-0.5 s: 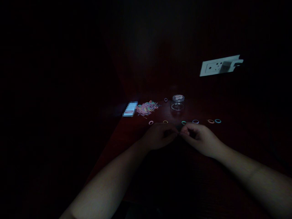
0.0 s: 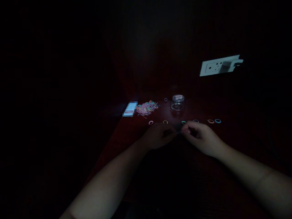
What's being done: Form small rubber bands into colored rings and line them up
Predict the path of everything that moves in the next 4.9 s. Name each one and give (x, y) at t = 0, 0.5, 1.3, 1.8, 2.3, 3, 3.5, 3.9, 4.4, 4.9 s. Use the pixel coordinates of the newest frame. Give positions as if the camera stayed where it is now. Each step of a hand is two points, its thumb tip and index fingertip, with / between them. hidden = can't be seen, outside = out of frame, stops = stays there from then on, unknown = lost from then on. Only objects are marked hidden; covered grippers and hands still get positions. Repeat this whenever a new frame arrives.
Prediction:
small blue-green rubber band: (179, 133) (179, 132) (184, 138) (186, 141) (187, 142) (186, 142) (172, 141) (171, 141) stops
left hand: (176, 135)/(176, 135) (173, 132)/(174, 132) (164, 131)/(164, 132) (165, 132)/(165, 133) (168, 139)/(168, 138) (169, 140)/(170, 139) (168, 136)/(168, 138) (168, 137)/(169, 137) (166, 142)/(171, 142) (145, 123)/(146, 119)
right hand: (183, 132)/(184, 136) (184, 134)/(185, 137) (188, 137)/(187, 139) (191, 139)/(186, 140) (188, 138)/(187, 140) (188, 139)/(188, 141) (175, 138)/(173, 141) (174, 137)/(173, 140) (181, 131)/(180, 134) (190, 138)/(195, 135)

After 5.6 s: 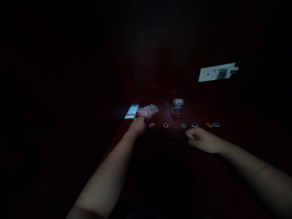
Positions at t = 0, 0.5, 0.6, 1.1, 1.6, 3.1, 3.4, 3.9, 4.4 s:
small pink rubber band: hidden hidden hidden (146, 124) (145, 123) (179, 135) stops
left hand: (145, 124)/(146, 118) (146, 123)/(147, 122) (146, 123)/(146, 123) (144, 122)/(146, 123) (144, 122)/(144, 123) (177, 135)/(178, 137) (179, 140)/(178, 138) (178, 140)/(178, 141) (177, 140)/(177, 141)
right hand: (189, 142)/(196, 141) (188, 142)/(196, 141) (188, 142)/(195, 141) (188, 142)/(196, 141) (188, 142)/(196, 141) (181, 136)/(183, 139) stops

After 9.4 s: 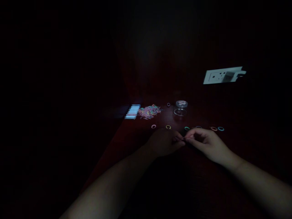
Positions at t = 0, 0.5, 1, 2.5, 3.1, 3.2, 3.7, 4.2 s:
small pink rubber band: (184, 139) (185, 138) (184, 140) (185, 140) (183, 138) (183, 137) (191, 143) (191, 144)
left hand: (185, 144)/(183, 141) (184, 140)/(184, 137) (181, 138)/(184, 139) (182, 141)/(183, 141) (180, 139)/(181, 139) (179, 138)/(181, 138) (170, 133)/(172, 133) (171, 135)/(171, 136)
right hand: (186, 140)/(185, 140) (186, 138)/(186, 140) (185, 140)/(186, 141) (188, 141)/(189, 143) (188, 139)/(186, 140) (187, 139)/(187, 140) (197, 144)/(197, 145) (197, 146)/(196, 146)

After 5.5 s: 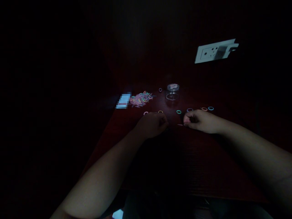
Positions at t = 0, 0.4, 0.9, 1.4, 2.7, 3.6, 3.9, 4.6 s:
left hand: (167, 124)/(166, 125) (168, 124)/(167, 125) (168, 124)/(167, 125) (168, 125)/(167, 125) (171, 125)/(173, 123) (171, 125)/(171, 124) stops

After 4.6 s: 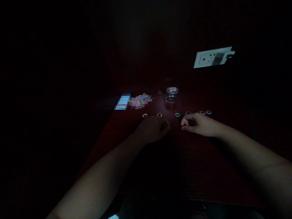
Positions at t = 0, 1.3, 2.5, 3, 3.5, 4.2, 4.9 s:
left hand: (170, 128)/(170, 128) (146, 114)/(143, 110) (143, 112)/(143, 112) (140, 112)/(141, 110) (138, 112)/(140, 109) (139, 107)/(139, 107) (139, 109)/(140, 108)
right hand: (182, 128)/(183, 128) (183, 127)/(184, 129) (185, 120)/(188, 123) (215, 96)/(212, 97) unknown

